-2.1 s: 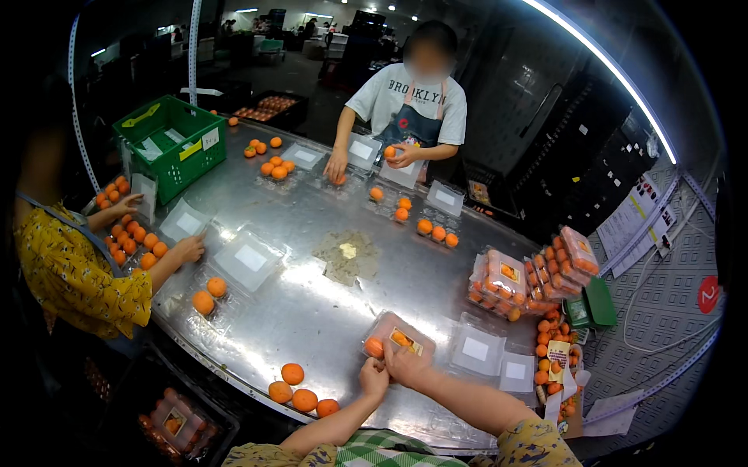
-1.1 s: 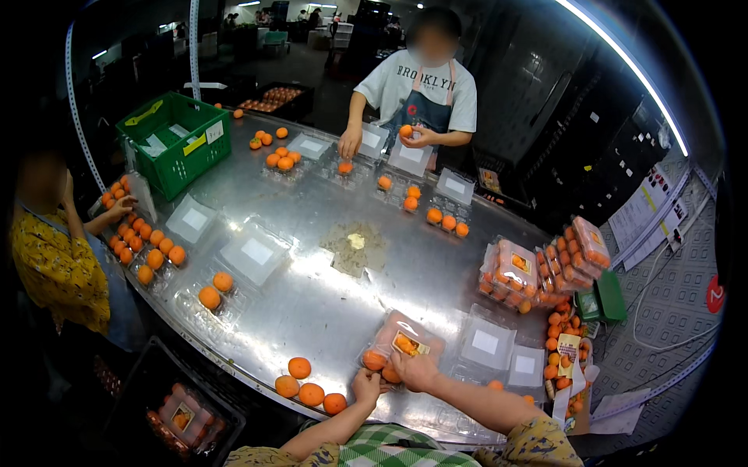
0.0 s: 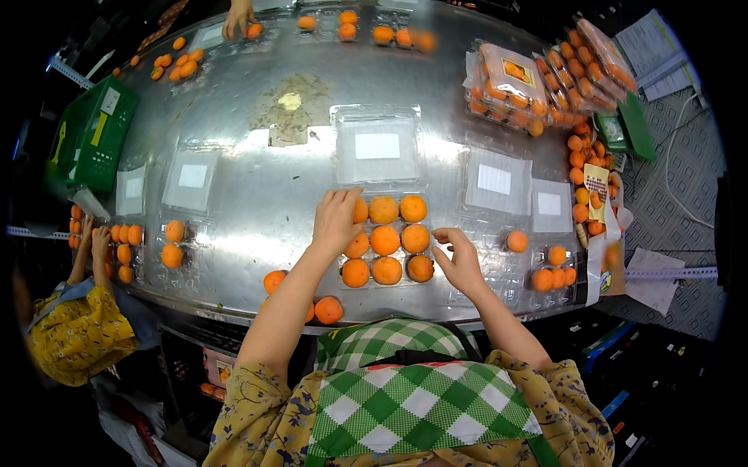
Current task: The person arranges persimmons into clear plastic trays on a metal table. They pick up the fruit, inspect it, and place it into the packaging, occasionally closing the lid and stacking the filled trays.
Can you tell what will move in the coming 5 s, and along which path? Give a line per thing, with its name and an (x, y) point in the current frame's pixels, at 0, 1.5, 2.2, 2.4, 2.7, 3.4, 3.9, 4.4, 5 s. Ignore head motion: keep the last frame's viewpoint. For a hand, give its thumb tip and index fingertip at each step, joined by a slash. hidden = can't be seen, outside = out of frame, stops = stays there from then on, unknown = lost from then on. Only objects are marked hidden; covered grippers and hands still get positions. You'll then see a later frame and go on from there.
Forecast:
orange persimmon: (356, 210) (431, 261) (405, 269) (391, 263) (405, 280) (500, 258) (514, 258) (529, 255) (518, 251)
left hand: (357, 223)/(358, 189) (388, 258)/(393, 241) (382, 257)/(409, 239) (358, 243)/(403, 251) (377, 252)/(400, 257) (382, 268)/(396, 266) (360, 262)/(368, 258) (359, 260)/(367, 256) (353, 258)/(359, 253)
right hand: (434, 250)/(436, 234) (441, 271)/(419, 240) (466, 244)/(433, 302) (445, 269)/(440, 258) (409, 306)/(409, 259) (522, 257)/(471, 251) (515, 263)/(513, 248) (544, 253)/(512, 253) (513, 261)/(521, 248)

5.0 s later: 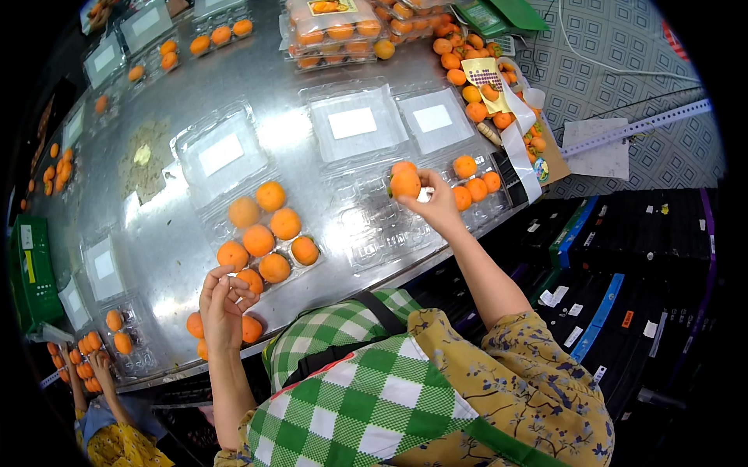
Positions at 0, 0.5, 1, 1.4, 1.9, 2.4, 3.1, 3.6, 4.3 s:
orange persimmon: (404, 184) (386, 209) (387, 212) (383, 213) (382, 214) (382, 214) (382, 214) (382, 214) hidden
orange persimmon: (233, 256) (233, 256) (236, 254) (225, 256) (264, 284) (280, 272) (266, 281) (326, 240) (359, 241)
left hand: (223, 277)/(230, 269) (223, 276)/(217, 264) (246, 268)/(225, 238) (244, 266)/(209, 229) (274, 320)/(198, 236) (231, 287)/(255, 235) (216, 278)/(278, 251) (237, 273)/(271, 255) (245, 285)/(268, 266)
right hand: (404, 197)/(410, 179) (398, 222)/(387, 192) (401, 225)/(389, 197) (393, 225)/(386, 189) (289, 265)/(271, 298) (293, 288)/(273, 244) (298, 313)/(257, 251) (339, 255)/(325, 215) (368, 260)/(363, 218)

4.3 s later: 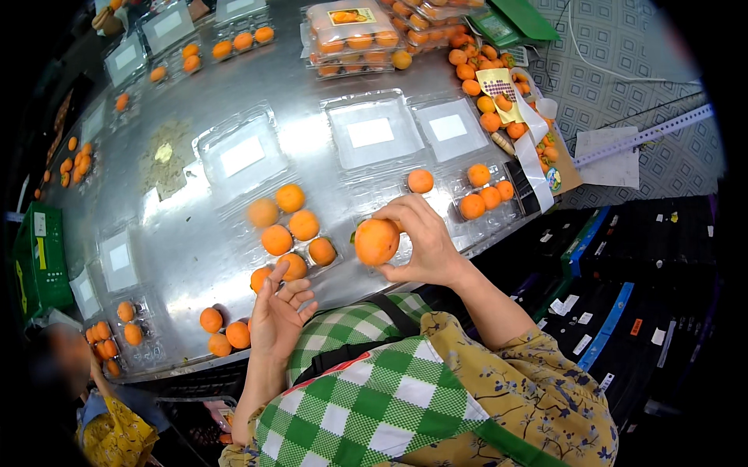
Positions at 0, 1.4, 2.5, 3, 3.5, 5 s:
orange persimmon: hidden (401, 217) (455, 198) (430, 210) (428, 212) (423, 212)
orange persimmon: (376, 241) (375, 223) (403, 215) stops
left hand: (263, 281)/(286, 264) (356, 260)/(334, 226) (403, 233)/(406, 190) (401, 237)/(392, 189) (282, 242)/(246, 220) (287, 244)/(246, 220)
right hand: (384, 260)/(381, 219) (411, 236)/(405, 202) (453, 215)/(459, 186) (433, 227)/(433, 196) (436, 226)/(429, 196) (407, 225)/(404, 205)

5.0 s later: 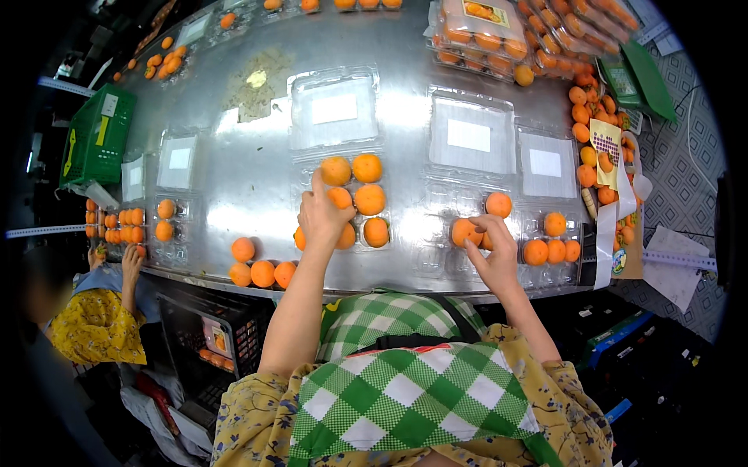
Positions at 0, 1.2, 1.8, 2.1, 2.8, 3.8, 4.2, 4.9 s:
orange persimmon: (489, 237) (514, 238) (500, 235) stops
orange persimmon: (338, 200) (429, 238) (432, 242) (436, 229) stops
orange persimmon: (303, 238) (303, 238) (303, 238) (303, 238) (303, 238) (381, 259) (437, 268) (439, 252)
left hand: (347, 210)/(315, 172) (409, 252)/(418, 191) (428, 263)/(434, 203) (428, 245)/(444, 201) (435, 252)/(431, 202) (387, 287)/(339, 206) (433, 300)/(402, 196) (399, 236)/(427, 219)
right hand: (468, 244)/(474, 223) (436, 253)/(432, 219) (489, 242)/(511, 207) (482, 253)/(501, 221) (479, 252)/(493, 221) (439, 258)/(400, 255) (455, 279)/(415, 250) (439, 269)/(447, 234)

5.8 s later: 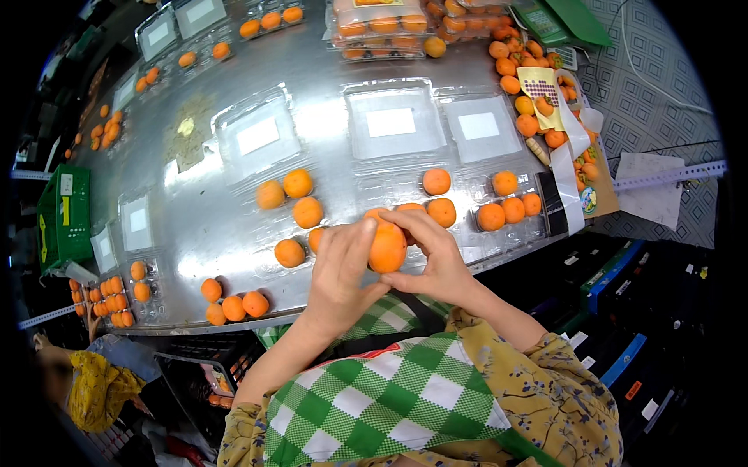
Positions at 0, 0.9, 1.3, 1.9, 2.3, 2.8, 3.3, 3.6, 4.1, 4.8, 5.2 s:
orange persimmon: (383, 243) (416, 252) stops
orange persimmon: (290, 252) (290, 252) (290, 253) (301, 247) (329, 238) (368, 222) (366, 228) (365, 234) (467, 207) (531, 178) (526, 179)
left hand: (383, 273)/(370, 217) (302, 274)/(266, 243) (302, 266)/(270, 233) (263, 239)/(315, 214) (292, 233)/(341, 215) (343, 253)/(311, 190) (357, 247)/(324, 181) (352, 247)/(332, 193) (342, 245)/(328, 212) (262, 243)/(249, 223) (278, 254)/(252, 227)
right hand: (386, 279)/(384, 217) (411, 267)/(425, 237) (411, 261)/(426, 233) (373, 279)/(368, 230) (335, 274)/(340, 219) (363, 251)/(376, 192) (374, 251)/(367, 198) (376, 260)/(371, 205) (461, 231)/(475, 190) (529, 192)/(534, 166) (526, 192)/(526, 167)

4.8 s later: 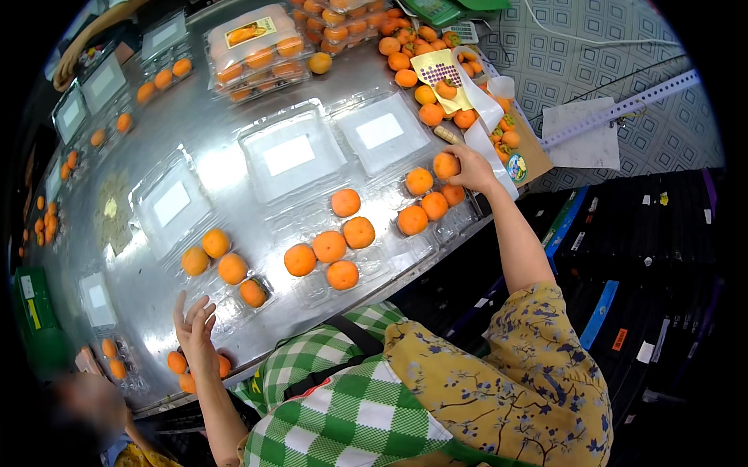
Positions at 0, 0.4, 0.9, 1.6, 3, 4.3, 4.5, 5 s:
orange persimmon: (252, 293) (252, 293) (252, 294) (276, 313) (469, 214) (445, 229) stops
orange persimmon: (231, 269) (231, 269) (231, 269) (231, 269) (231, 269) (241, 292) (258, 294) (294, 283)
left hand: (199, 310)/(185, 293) (219, 314)/(189, 295) (267, 304)/(241, 270) (304, 328)/(224, 287) (251, 324)/(196, 286) (211, 304)/(236, 257) (222, 290)/(267, 263) (275, 315)/(216, 260)
right hand: (448, 180)/(446, 152) (446, 181)/(439, 156) (441, 169)/(435, 137) (298, 325)/(277, 282) (470, 228)/(476, 203) (347, 274)/(340, 235) (302, 318)/(271, 267) (311, 254)/(280, 278)

